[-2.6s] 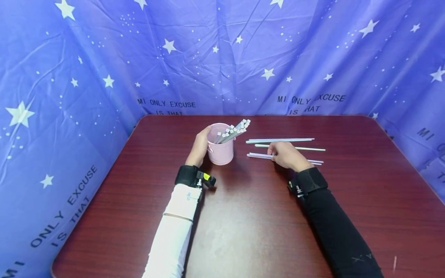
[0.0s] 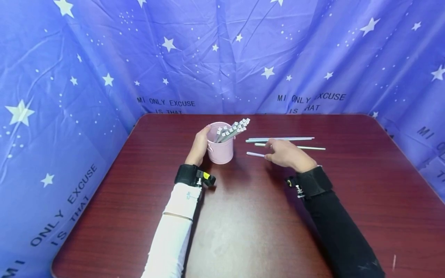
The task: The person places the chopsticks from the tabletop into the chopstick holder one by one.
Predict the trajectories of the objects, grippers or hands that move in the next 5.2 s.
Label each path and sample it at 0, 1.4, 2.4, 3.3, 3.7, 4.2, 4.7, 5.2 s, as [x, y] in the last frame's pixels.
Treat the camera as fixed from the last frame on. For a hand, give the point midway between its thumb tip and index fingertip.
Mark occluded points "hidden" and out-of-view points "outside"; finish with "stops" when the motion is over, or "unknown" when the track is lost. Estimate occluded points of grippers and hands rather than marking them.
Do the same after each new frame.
purple chopstick: [282, 158] [275, 144] [259, 106] hidden hidden hidden hidden hidden
light blue chopstick: [279, 140] [279, 140] [279, 140] [279, 140] [279, 140] [279, 140] [282, 145] [281, 151]
purple chopstick: [282, 138] [282, 138] [282, 138] [282, 138] [282, 138] [282, 138] [286, 145] [285, 148]
right hand: [268, 153] [271, 134] [266, 101] [262, 106] [266, 124] [271, 141] [274, 147] [274, 153]

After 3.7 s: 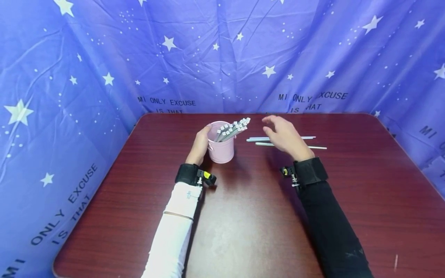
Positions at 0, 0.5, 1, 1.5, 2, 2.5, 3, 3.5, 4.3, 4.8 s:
light blue chopstick: [268, 140] [268, 140] [284, 146] [282, 153] [283, 155] [278, 140] [264, 112] [259, 105] hidden hidden
light green chopstick: [274, 144] [274, 144] [291, 149] [291, 154] stops
purple chopstick: [268, 137] [268, 137] [286, 146] [285, 149] stops
right hand: [267, 124] [272, 140] [275, 146] [275, 152] [277, 156] [277, 137] [272, 107] [263, 103] [265, 122] [270, 150]

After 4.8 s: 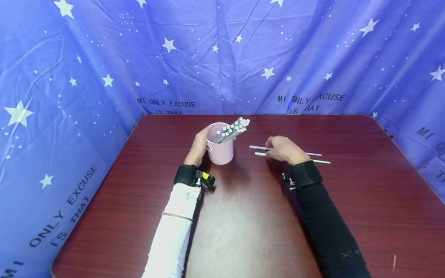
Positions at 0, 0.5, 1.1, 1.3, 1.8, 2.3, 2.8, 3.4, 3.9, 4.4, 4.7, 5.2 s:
light green chopstick: [292, 158] [291, 159] [281, 150] [277, 144] [266, 132] [263, 103] [248, 115] hidden hidden hidden hidden hidden
right hand: [269, 151] [275, 158] [269, 142] [269, 133] [271, 112] [283, 94] [263, 102] [264, 106] [264, 130] [267, 149] [271, 156] [271, 150]

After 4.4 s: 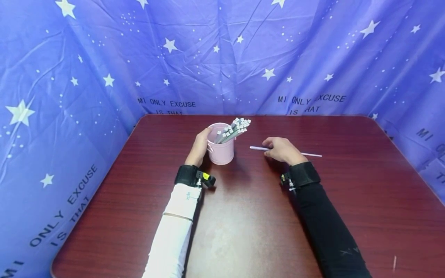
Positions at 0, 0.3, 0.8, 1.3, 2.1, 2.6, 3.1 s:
purple chopstick: [286, 151] [285, 157] [284, 155] [272, 141] [255, 110] [238, 127] hidden
right hand: [268, 149] [271, 157] [271, 151] [269, 130] [265, 103] [261, 107] [257, 125]

